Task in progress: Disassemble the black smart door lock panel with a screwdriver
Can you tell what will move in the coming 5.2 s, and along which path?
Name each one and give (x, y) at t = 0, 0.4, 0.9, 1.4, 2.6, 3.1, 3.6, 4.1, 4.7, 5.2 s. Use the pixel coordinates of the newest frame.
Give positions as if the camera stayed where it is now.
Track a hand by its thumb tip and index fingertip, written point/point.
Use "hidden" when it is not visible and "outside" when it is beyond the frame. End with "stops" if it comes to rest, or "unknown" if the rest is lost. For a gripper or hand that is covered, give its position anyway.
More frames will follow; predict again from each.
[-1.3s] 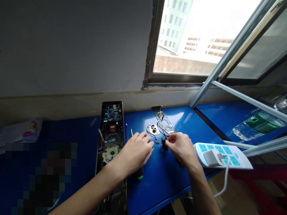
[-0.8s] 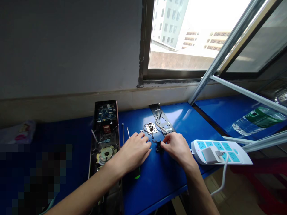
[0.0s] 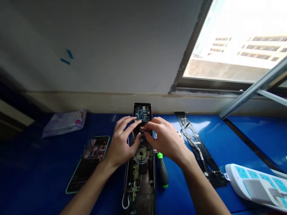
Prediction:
green and black screwdriver: (162, 165) (162, 165) (162, 165) (162, 165) (162, 165) (162, 165) (162, 165) (162, 165) (163, 165) (169, 113)
small square copper-colored plate: (142, 128) (141, 130) (143, 131) (169, 127) hidden (166, 132) (168, 132) (168, 133) (165, 133) (165, 133)
left hand: (138, 132)/(142, 122) (136, 132)/(142, 123) (136, 132)/(141, 122) (165, 138)/(166, 138) (165, 139)/(164, 139) (165, 139)/(163, 139) (165, 139)/(165, 139) (165, 139)/(165, 138) (137, 126)/(140, 114) (134, 127)/(134, 115)
right hand: (147, 132)/(144, 132) (143, 131)/(140, 132) (145, 130)/(144, 132) (164, 126)/(164, 122) unknown

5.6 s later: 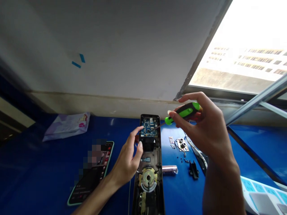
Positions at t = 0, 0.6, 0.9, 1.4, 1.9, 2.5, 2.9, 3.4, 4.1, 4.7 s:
green and black screwdriver: (178, 114) (180, 115) (181, 117) (186, 115) (183, 119) (184, 120) (184, 121) (181, 130) (190, 132) (185, 126)
left hand: (140, 141)/(142, 127) (142, 143)/(146, 129) (147, 138)/(151, 127) (140, 140)/(147, 131) (144, 144)/(150, 135) (143, 143)/(150, 135) (143, 143)/(150, 135) (143, 141)/(150, 132) (143, 138)/(149, 129) (144, 139)/(148, 129)
right hand: (170, 114)/(177, 104) (168, 115)/(173, 105) (167, 117)/(172, 107) (173, 115)/(178, 106) (168, 118)/(174, 110) (170, 118)/(175, 112) (171, 118)/(175, 114) (167, 121)/(172, 127) (183, 124)/(169, 104) (177, 121)/(170, 111)

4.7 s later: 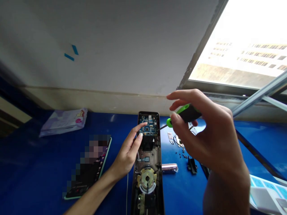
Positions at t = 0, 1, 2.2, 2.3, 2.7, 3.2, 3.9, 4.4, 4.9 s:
green and black screwdriver: (181, 116) (185, 118) (187, 120) (187, 119) (188, 119) (185, 120) (185, 119) (185, 121) (188, 122)
right hand: (173, 114)/(166, 102) (178, 110)/(169, 101) (176, 110)/(169, 100) (183, 113)/(170, 90) (175, 109)/(173, 108) (175, 113)/(165, 103) (177, 116)/(167, 104) (174, 115)/(164, 104) (171, 114)/(168, 106)

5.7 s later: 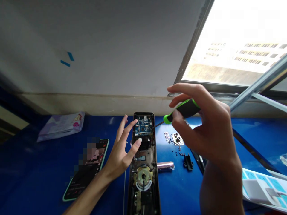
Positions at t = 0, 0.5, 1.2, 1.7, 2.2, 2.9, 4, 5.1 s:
green and black screwdriver: (179, 112) (238, 107) (217, 118) (207, 113) (169, 97) (136, 111) (139, 118) (144, 121)
tiny screw: (152, 128) (169, 127) hidden hidden hidden hidden hidden hidden
left hand: (140, 140)/(137, 122) (170, 127)/(170, 131) (168, 139)/(170, 146) (169, 128)/(173, 125) (132, 135)/(135, 122) (135, 141)/(138, 129) (136, 141)/(134, 127) (137, 141)/(136, 127)
right hand: (177, 113)/(166, 95) (228, 105)/(229, 82) (214, 118)/(204, 96) (201, 114)/(197, 91) (157, 101)/(169, 83) (129, 116)/(130, 97) (126, 105)/(125, 105) (144, 117)/(126, 102)

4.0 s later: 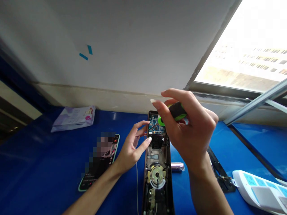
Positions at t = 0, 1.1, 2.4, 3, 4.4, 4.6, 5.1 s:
green and black screwdriver: (172, 115) (177, 119) (176, 119) (177, 119) (177, 117) (178, 113) (236, 108)
tiny screw: hidden hidden hidden hidden hidden (153, 128) (168, 129)
left hand: (151, 138)/(148, 124) (152, 138)/(150, 124) (152, 138)/(151, 125) (152, 138)/(151, 125) (151, 137)/(151, 125) (151, 137)/(151, 126) (168, 133)/(171, 130)
right hand: (158, 101)/(158, 101) (173, 115)/(161, 98) (171, 112)/(160, 102) (173, 119)/(157, 98) (166, 117)/(162, 107) (175, 116)/(166, 102) (220, 109)/(229, 91)

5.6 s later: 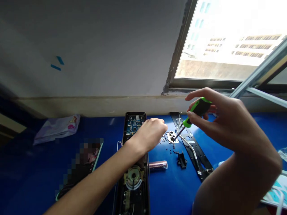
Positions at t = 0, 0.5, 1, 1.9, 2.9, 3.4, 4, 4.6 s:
green and black screwdriver: (194, 113) (191, 118) (191, 118) (181, 104) (157, 91) (155, 90) (150, 92) (148, 92)
left hand: (163, 131)/(164, 139) (163, 135)/(165, 139) (158, 139)/(162, 141) (153, 115)/(157, 113) (139, 121)/(145, 118) (139, 125)/(146, 119) (136, 124)/(144, 118) (136, 125)/(143, 119)
right hand: (188, 113)/(184, 103) (187, 120)/(181, 112) (186, 121)/(182, 112) (173, 106)/(174, 93) (143, 93)/(152, 79) (139, 92)/(147, 77) (138, 92)/(146, 80) (135, 91)/(145, 83)

